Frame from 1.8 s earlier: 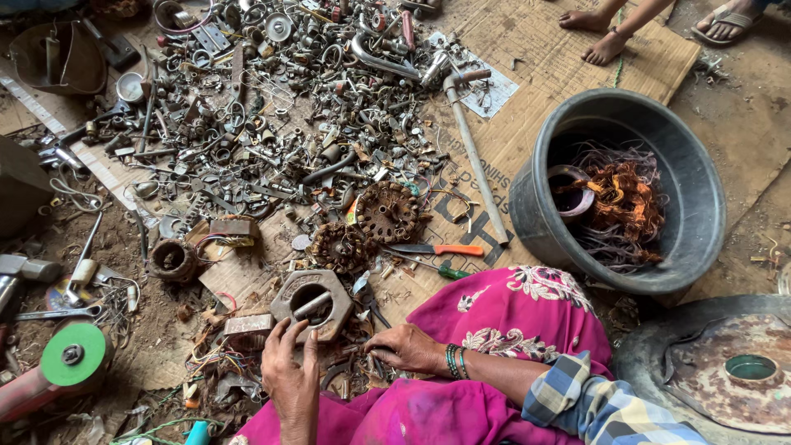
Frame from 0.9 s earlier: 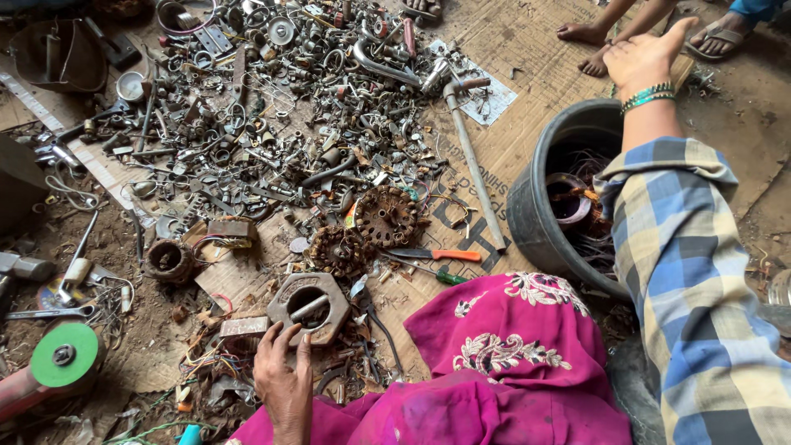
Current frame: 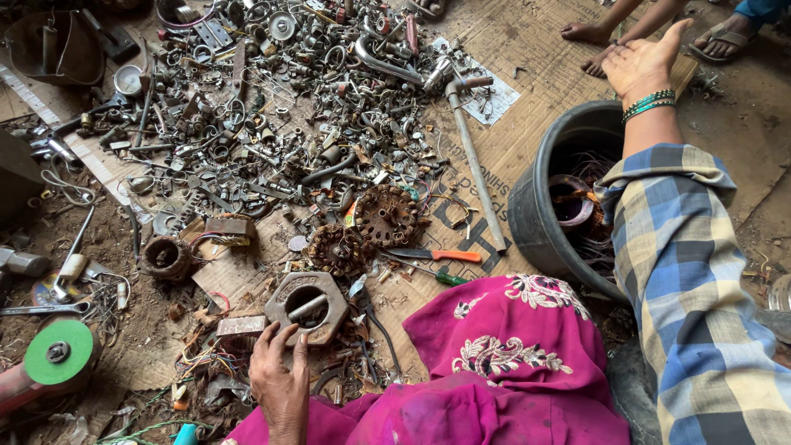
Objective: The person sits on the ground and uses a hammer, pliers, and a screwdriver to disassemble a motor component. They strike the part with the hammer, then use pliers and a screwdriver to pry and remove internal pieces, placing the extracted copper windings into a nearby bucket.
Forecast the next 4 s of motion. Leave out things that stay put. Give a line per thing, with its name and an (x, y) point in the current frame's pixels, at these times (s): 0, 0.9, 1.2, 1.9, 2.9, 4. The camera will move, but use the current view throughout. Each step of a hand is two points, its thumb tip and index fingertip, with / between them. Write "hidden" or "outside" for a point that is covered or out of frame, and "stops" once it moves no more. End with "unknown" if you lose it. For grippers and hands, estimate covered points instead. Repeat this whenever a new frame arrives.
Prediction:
right hand: (702, 2)/(624, 33) (499, 88)/(488, 83) (421, 214)/(418, 196) (409, 328)/(406, 298) stops

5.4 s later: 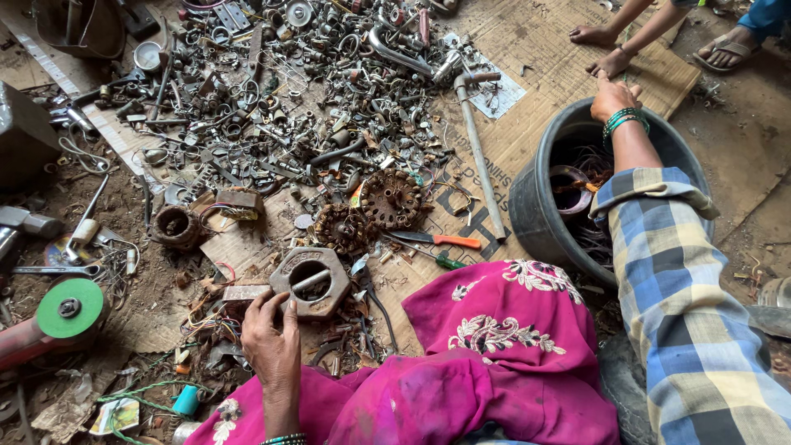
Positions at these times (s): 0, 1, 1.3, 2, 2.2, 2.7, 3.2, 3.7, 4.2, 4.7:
grey pipe with elbow joint: (477, 151) (477, 151) (476, 150) (451, 155) (429, 197) (405, 270) (372, 272) (370, 285) (429, 183) (645, 38)
left hand: (292, 303)/(284, 295) (292, 304)/(283, 295) (292, 304)/(284, 297) (302, 306)/(292, 296) (336, 312)/(309, 277) (390, 328)/(384, 299) (326, 327)/(331, 312) (267, 352)/(279, 331) (268, 320)/(263, 278) (282, 311)/(267, 276)
right hand: (600, 107)/(600, 66) (479, 183)/(480, 179) (482, 214)/(483, 193) (443, 225)/(456, 183) (423, 246)/(415, 238) (389, 311)/(382, 307) (459, 214)/(471, 196) (507, 217)/(480, 225) (550, 180)/(535, 181) (696, 43)/(692, 45)

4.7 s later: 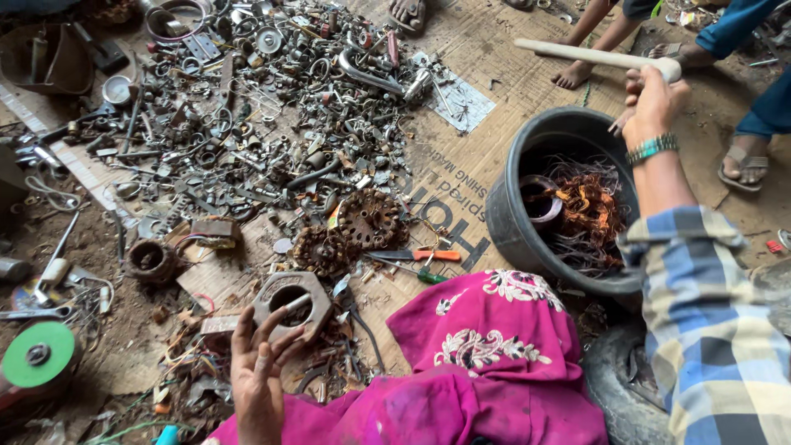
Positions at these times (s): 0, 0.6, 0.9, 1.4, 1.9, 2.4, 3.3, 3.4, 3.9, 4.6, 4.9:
grey pipe with elbow joint: (602, 58) (611, 36) (606, 42) (606, 56) (535, 67) (421, 90) (397, 153) stops
motor stator with copper windings: (220, 330) (220, 330) (220, 330) (220, 330) (220, 330) (220, 330) (220, 330) (220, 330) (214, 354) (240, 386) (275, 338)
left hand: (265, 343)/(249, 308) (244, 364)/(229, 324) (229, 352)/(229, 320) (241, 365)/(226, 326) (283, 340)/(270, 306) (303, 341)/(293, 312) (127, 437)/outside outside outside (196, 377)/(187, 368) (245, 346)/(228, 339)
right hand: (648, 61)/(646, 64) (644, 35)/(646, 40) (637, 41)/(640, 43) (640, 55)/(645, 56) (594, 65)/(595, 62) (472, 122)/(459, 127) (330, 303)/(324, 284) (304, 330)/(296, 310) (224, 364)/(215, 328) (260, 388)/(242, 352) (281, 347)/(283, 298)

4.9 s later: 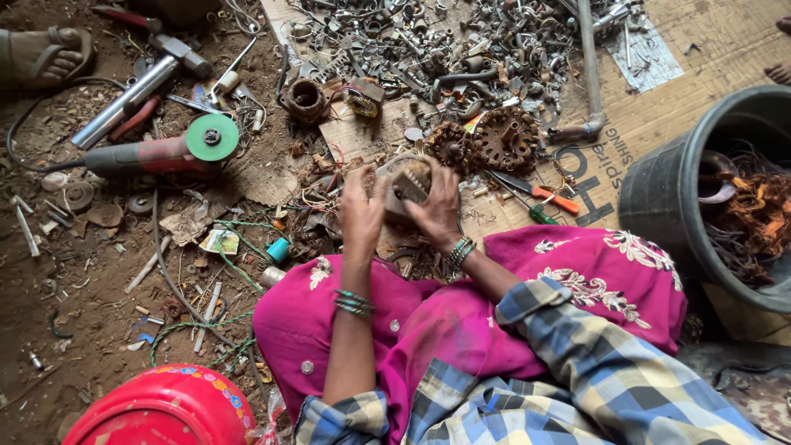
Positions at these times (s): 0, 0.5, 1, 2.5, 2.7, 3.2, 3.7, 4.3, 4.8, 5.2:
large dark metal pliers: (453, 229) (453, 229) (453, 229) (466, 218) (497, 199) (510, 213) (468, 222) (445, 180) (556, 185) (743, 193)
left hand: (385, 178)/(368, 170) (427, 224)/(379, 165) (418, 209)/(388, 158) (427, 202)/(404, 156) (427, 203)/(402, 156) stops
right hand: (405, 198)/(431, 153) (441, 217)/(448, 182) (493, 234)/(492, 222) (479, 229)/(480, 240) (502, 227)/(497, 235) (504, 227)/(494, 231) (476, 244)/(461, 245) (461, 194)/(455, 208) (468, 187)/(459, 187) (581, 205)/(562, 172)

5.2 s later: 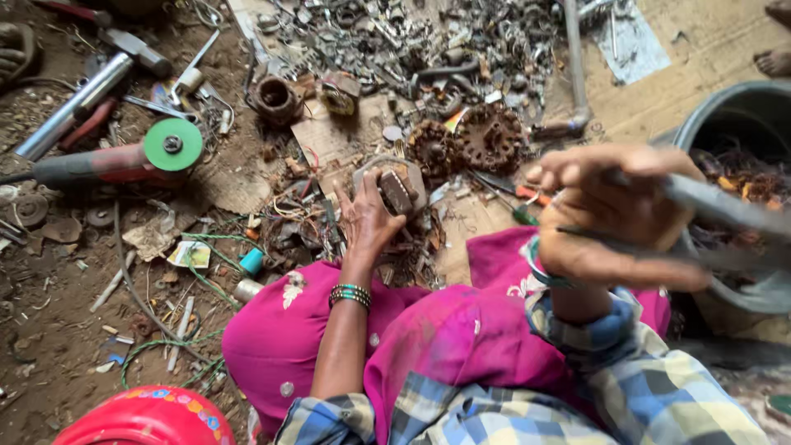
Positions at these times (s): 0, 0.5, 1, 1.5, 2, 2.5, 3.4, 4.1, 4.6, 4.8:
motor stator with copper windings: (395, 192) (396, 192) (383, 180) (397, 185) (402, 196) (401, 191) stops
large dark metal pliers: (717, 216) (693, 210) (455, 165) (417, 179) (662, 186) (573, 118) (432, 175) (511, 117) (454, 133) (600, 233)
left hand: (405, 216)/(376, 169) (403, 216)/(378, 168) (402, 193)/(364, 165) (415, 220)/(390, 166) (414, 221)/(387, 168) (411, 220)/(380, 164) stops
right hand: (553, 223)/(533, 188) (500, 205)/(513, 172) (465, 210)/(459, 200) (433, 207)/(426, 232) (572, 218)/(532, 194) (524, 215)/(499, 180) (446, 195)/(440, 223) (468, 188)/(445, 195) (448, 225)/(443, 205) (466, 228)/(451, 215)

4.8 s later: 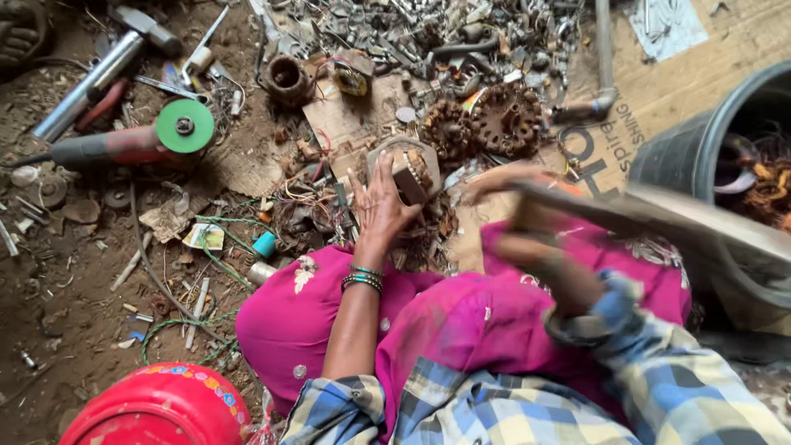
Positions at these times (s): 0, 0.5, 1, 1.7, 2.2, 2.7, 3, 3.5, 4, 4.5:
large dark metal pliers: (618, 220) (495, 163) (504, 163) (448, 177) (429, 187) (433, 181) (676, 135) (571, 94) (465, 151) (429, 180)
left hand: (419, 207)/(384, 156) (417, 190)/(382, 148) (414, 198)/(385, 144) (414, 202)/(388, 146) (410, 200)/(381, 151) (417, 203)/(387, 151) (416, 203)/(387, 152) (415, 200)/(386, 145) (417, 200)/(387, 152) (391, 169)/(382, 130)
right hand: (478, 213)/(462, 200) (487, 214)/(462, 204) (485, 224)/(467, 204) (449, 205)/(443, 211) (434, 205)/(439, 218) (463, 200)/(462, 209) (531, 173)/(525, 156) (556, 175)/(504, 155) (480, 211)/(472, 198) (443, 205)/(441, 234)

